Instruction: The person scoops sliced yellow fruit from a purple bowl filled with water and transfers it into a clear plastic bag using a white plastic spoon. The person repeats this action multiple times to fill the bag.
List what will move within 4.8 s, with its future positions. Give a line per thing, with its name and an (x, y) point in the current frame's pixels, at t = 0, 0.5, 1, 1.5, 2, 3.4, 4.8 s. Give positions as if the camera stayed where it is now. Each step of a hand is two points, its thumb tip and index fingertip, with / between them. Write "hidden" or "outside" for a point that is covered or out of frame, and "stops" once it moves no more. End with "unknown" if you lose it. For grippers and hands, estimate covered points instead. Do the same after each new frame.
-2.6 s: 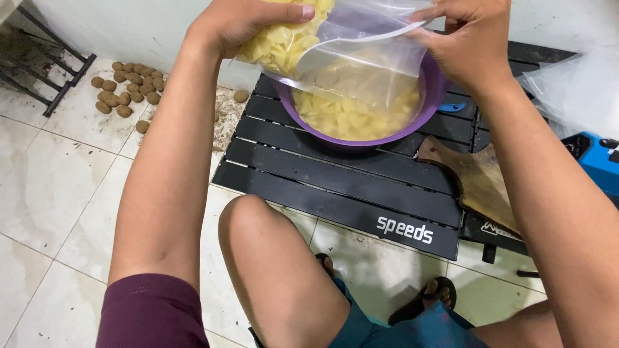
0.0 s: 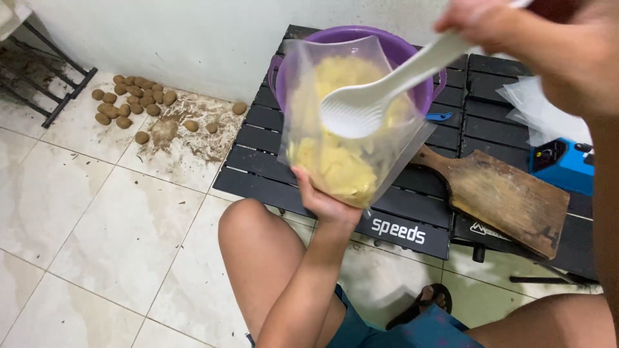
clear plastic bag of yellow slices: (346, 130) (365, 128) (373, 127) (360, 124) (353, 116) (272, 82) (280, 95)
white plastic spoon: hidden (405, 101) (411, 77) (398, 83) (374, 85) hidden (378, 99)
left hand: (292, 170)/(314, 134) (311, 178)/(337, 137) (314, 180)/(342, 140) (313, 181)/(316, 147) (303, 176)/(316, 138) (223, 134)/(247, 105) (234, 133)/(261, 105)

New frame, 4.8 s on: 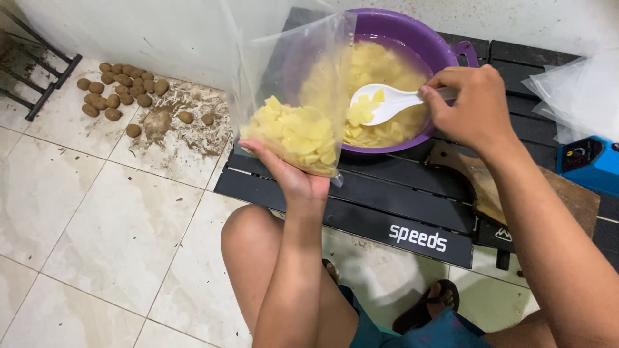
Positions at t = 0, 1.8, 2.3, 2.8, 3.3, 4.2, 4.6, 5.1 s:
clear plastic bag of yellow slices: (290, 97) (455, 186) (487, 207) (479, 201) (477, 199) (483, 198) (492, 193) (480, 190)
white plastic spoon: (399, 100) outside (561, 213) (553, 214) (557, 213) (552, 207) (570, 196) (564, 200)
left hand: (239, 144)/(267, 107) (367, 189)/(419, 171) (420, 205)/(455, 194) (416, 198)/(457, 200) (416, 198)/(452, 194) (428, 211)/(448, 190) (449, 226)/(440, 186) (453, 222)/(432, 180)
right hand: (422, 90)/(420, 94) outside (600, 223)/(594, 206) (558, 223)/(580, 195) (571, 211)/(592, 206) (574, 203)/(590, 206) (613, 189)/outside (602, 180)/(617, 173)

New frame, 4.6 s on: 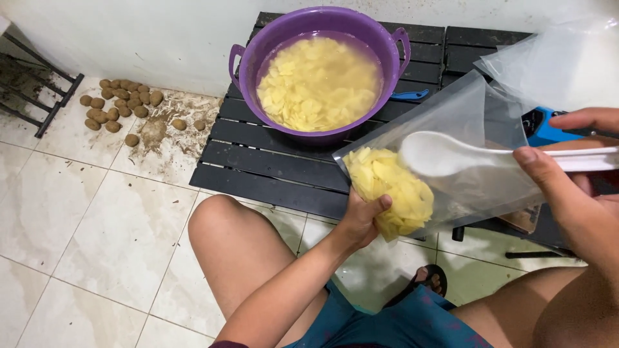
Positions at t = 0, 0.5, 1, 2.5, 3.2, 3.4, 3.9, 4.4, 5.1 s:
clear plastic bag of yellow slices: (430, 164) (414, 162) (280, 98) (229, 90) (232, 93) (233, 93) (233, 93) (229, 93) (227, 94)
white plastic spoon: (488, 159) (472, 160) (467, 1) (349, 88) (361, 82) (361, 82) (361, 84) (336, 94) (345, 93)
left hand: (388, 197)/(391, 164) (389, 191)/(377, 157) (264, 139)/(247, 116) (193, 128)/(223, 103) (197, 127)/(224, 103) (199, 127)/(226, 104) (199, 127)/(228, 104) (198, 126)/(223, 103) (197, 126)/(221, 104)
right hand: (519, 148)/(554, 123) (499, 139)/(510, 131) (548, 16)/outside (375, 79)/(368, 79) (396, 66)/(387, 69) (398, 67)/(388, 72) (392, 71)/(387, 72) (368, 84)/(362, 87) (371, 82)/(368, 81)

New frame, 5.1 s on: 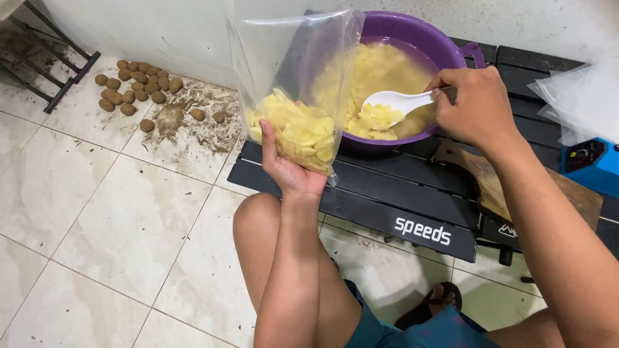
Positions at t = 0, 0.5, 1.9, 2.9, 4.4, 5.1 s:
clear plastic bag of yellow slices: (294, 92) (295, 91) (291, 91) (295, 91) (309, 91) (309, 92)
white plastic spoon: (404, 102) (414, 108) (411, 110) (417, 100) (414, 111) (405, 124)
left hand: (262, 122)/(282, 101) (264, 121)/(286, 102) (260, 122)/(280, 101) (263, 122)/(282, 99) (277, 122)/(296, 102) (273, 123)/(292, 101)
right hand: (437, 94)/(430, 93) (454, 95)/(442, 96) (442, 99)/(437, 103) (453, 95)/(442, 96) (452, 104)/(443, 112) (445, 120)/(445, 125)

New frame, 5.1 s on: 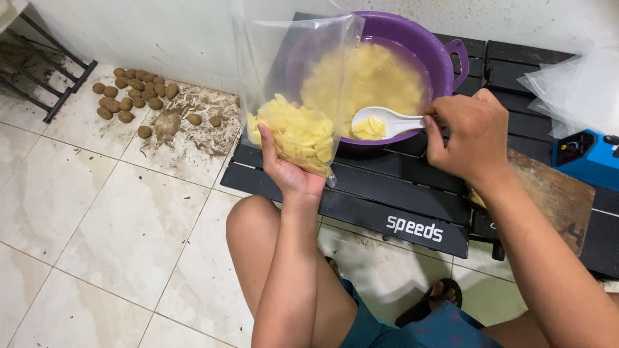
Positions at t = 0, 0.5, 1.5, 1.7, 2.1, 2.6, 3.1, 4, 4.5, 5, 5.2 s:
clear plastic bag of yellow slices: (295, 95) (297, 95) (310, 97) (324, 103) (390, 137) (464, 184) (488, 187) (482, 185) (475, 180) stops
white plastic spoon: (393, 123) (389, 126) (419, 109) (448, 99) (574, 87) (518, 181) (535, 182) (524, 198) (520, 190) (536, 185) (541, 185)
left hand: (260, 127)/(280, 104) (262, 127)/(283, 104) (270, 126)/(291, 104) (275, 129)/(301, 105) (329, 166)/(365, 148) (414, 195)/(420, 172) (417, 182)/(451, 173) (413, 182)/(450, 172) (411, 181)/(452, 174) (410, 181)/(447, 173) (414, 185)/(447, 180)
right hand: (432, 118)/(432, 123) (429, 120)/(427, 129) (453, 106)/(450, 113) (486, 96)/(476, 106) outside (560, 182)/(551, 183) (587, 203)/(594, 175) (567, 221)/(561, 191) (549, 189)/(540, 181) (569, 178)/(559, 175) (579, 181)/(567, 176)

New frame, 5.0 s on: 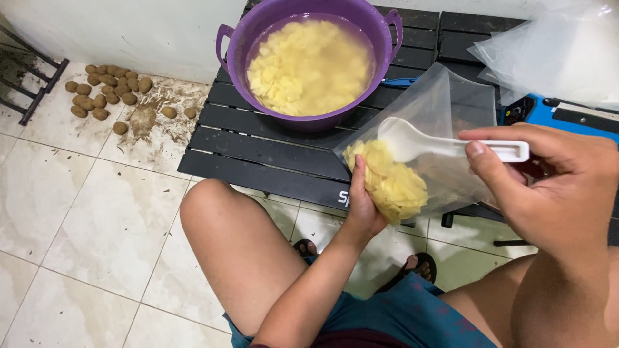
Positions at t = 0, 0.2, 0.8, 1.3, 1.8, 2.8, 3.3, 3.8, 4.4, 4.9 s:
clear plastic bag of yellow slices: (418, 150) (418, 149) (422, 152) stops
white plastic spoon: (445, 147) (450, 146) (450, 149) (455, 146) (457, 146) (452, 145) (469, 149) (483, 150) (486, 153) (479, 159)
left hand: (356, 156)/(395, 147) (361, 160)/(396, 153) (364, 160)/(398, 154) (367, 160)/(400, 153) (368, 160)/(396, 151) (374, 165)/(386, 148) (372, 165)/(388, 147) (371, 175)/(387, 147) (386, 176)/(384, 150) (386, 174)/(385, 150)
right hand: (472, 137)/(464, 135) (480, 139)/(472, 135) (479, 138)/(469, 141) (487, 133)/(477, 136) (492, 121)/(482, 127) (489, 130)/(482, 127) (496, 132)/(493, 130) (526, 124)/(515, 129) (533, 122)/(517, 136) (512, 127)/(501, 147)

